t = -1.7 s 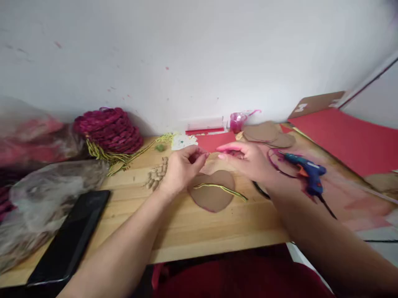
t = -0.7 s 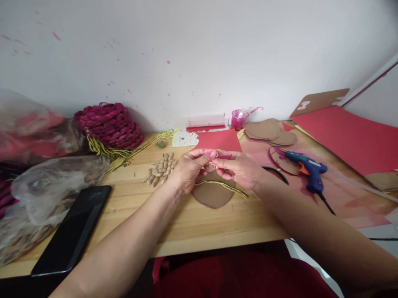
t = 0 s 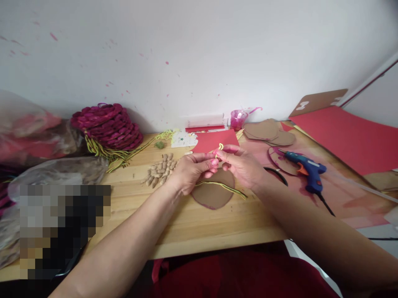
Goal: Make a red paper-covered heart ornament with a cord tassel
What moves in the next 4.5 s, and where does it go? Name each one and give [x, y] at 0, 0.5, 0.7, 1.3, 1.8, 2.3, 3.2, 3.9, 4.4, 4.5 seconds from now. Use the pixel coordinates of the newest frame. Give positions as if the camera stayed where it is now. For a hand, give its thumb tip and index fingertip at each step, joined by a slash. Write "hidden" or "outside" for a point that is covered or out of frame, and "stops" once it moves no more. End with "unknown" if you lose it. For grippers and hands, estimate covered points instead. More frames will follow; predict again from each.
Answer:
left hand: [224, 161]/[219, 159] [227, 162]/[219, 164] [227, 161]/[218, 165] [225, 163]/[220, 167] [221, 164]/[217, 166] [213, 162]/[215, 164] [211, 159]/[213, 161] [221, 168]/[211, 171] stops
right hand: [216, 152]/[217, 154] [218, 149]/[218, 152] [219, 148]/[220, 152] [221, 148]/[222, 151] [220, 148]/[222, 151] [221, 148]/[224, 148] [216, 155]/[217, 152] [215, 156]/[217, 156] stops

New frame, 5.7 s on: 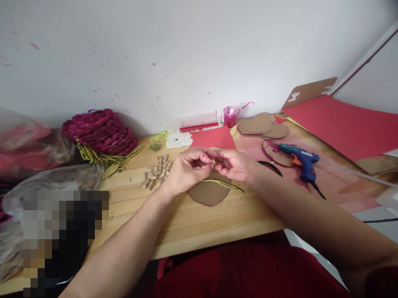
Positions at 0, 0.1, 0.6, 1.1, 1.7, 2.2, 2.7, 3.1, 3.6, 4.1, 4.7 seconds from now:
long yellow and dark striped cord: [216, 181] [216, 181] [216, 181] [197, 198] [212, 193] [211, 196] [213, 202] stops
left hand: [216, 167]/[211, 169] [216, 168]/[211, 169] [207, 169]/[207, 167] [207, 170]/[207, 168] [204, 171]/[208, 172] [204, 171]/[207, 173] [205, 172]/[208, 175] [205, 171]/[207, 173] [200, 170]/[202, 172] [200, 171]/[202, 174] [201, 171]/[205, 172]
right hand: [209, 154]/[211, 155] [210, 154]/[211, 157] [210, 182]/[212, 177] [204, 196]/[204, 193] [235, 194]/[233, 189] [229, 200]/[231, 200] [268, 180]/[267, 176] [267, 184]/[268, 178] [274, 161]/[273, 163] [262, 158]/[263, 162] [266, 154]/[263, 155]

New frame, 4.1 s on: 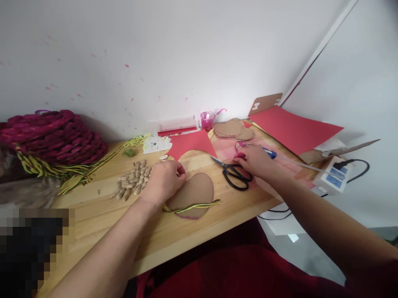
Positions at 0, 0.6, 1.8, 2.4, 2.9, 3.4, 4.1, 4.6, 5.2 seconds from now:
left hand: [181, 174]/[183, 176] [182, 174]/[186, 175] [184, 157]/[191, 154] [170, 156]/[174, 156] [187, 163]/[185, 164] [192, 162]/[189, 163] [188, 164]/[191, 166] [191, 175]/[193, 175] [190, 158]/[187, 160]

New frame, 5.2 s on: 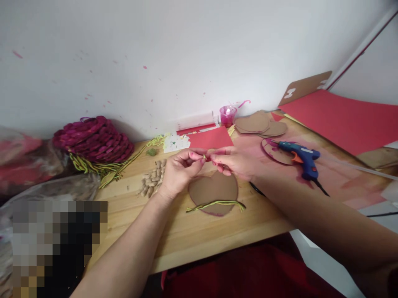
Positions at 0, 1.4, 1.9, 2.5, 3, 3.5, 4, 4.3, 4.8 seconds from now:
short yellow cord piece: [206, 157] [206, 159] [207, 169] [211, 175] [210, 174] [211, 179] stops
left hand: [209, 160]/[205, 162] [202, 155]/[203, 157] [204, 165]/[209, 165] [208, 175]/[214, 180] [207, 174]/[217, 175] [206, 176]/[216, 171] [211, 183]/[214, 177] [210, 183]/[214, 178] [208, 184]/[216, 176]
right hand: [207, 158]/[210, 162] [204, 161]/[207, 162] [207, 172]/[213, 176] [214, 186]/[218, 188] [213, 186]/[218, 189] [217, 193]/[223, 198] [302, 166]/[318, 177] [302, 156]/[315, 168] [313, 178]/[304, 169]

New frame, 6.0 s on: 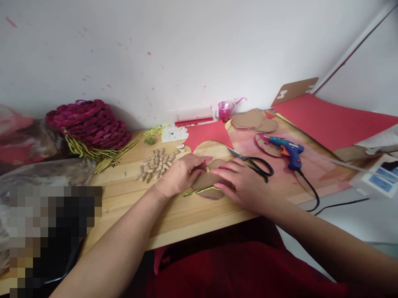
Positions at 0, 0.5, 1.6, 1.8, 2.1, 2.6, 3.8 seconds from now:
long yellow and dark striped cord: [205, 189] [205, 189] [191, 158] [192, 153] [198, 146] [203, 141] [198, 132]
left hand: [201, 169]/[213, 159] [194, 158]/[199, 146] [192, 143]/[193, 142] [194, 146]/[196, 152] [197, 150]/[195, 155] [202, 148]/[197, 151] [201, 133]/[197, 138]
right hand: [217, 183]/[210, 172] [216, 178]/[208, 173] [192, 149]/[194, 149] [194, 139]/[199, 140] [200, 137]/[204, 138] [206, 128]/[210, 131] [214, 122]/[211, 118]

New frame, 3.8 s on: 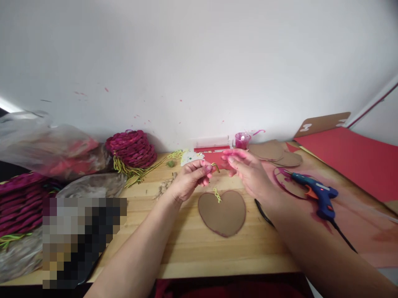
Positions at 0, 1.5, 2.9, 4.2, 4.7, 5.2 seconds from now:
long yellow and dark striped cord: [213, 165] [216, 163] [222, 163] [214, 169] [215, 169] [213, 165]
left hand: [215, 167]/[211, 169] [217, 166]/[213, 168] [223, 172]/[218, 173] [217, 167]/[212, 170] stops
right hand: [228, 158]/[226, 152] [217, 168]/[216, 168] [226, 164]/[226, 163] [246, 143]/[248, 146] unknown

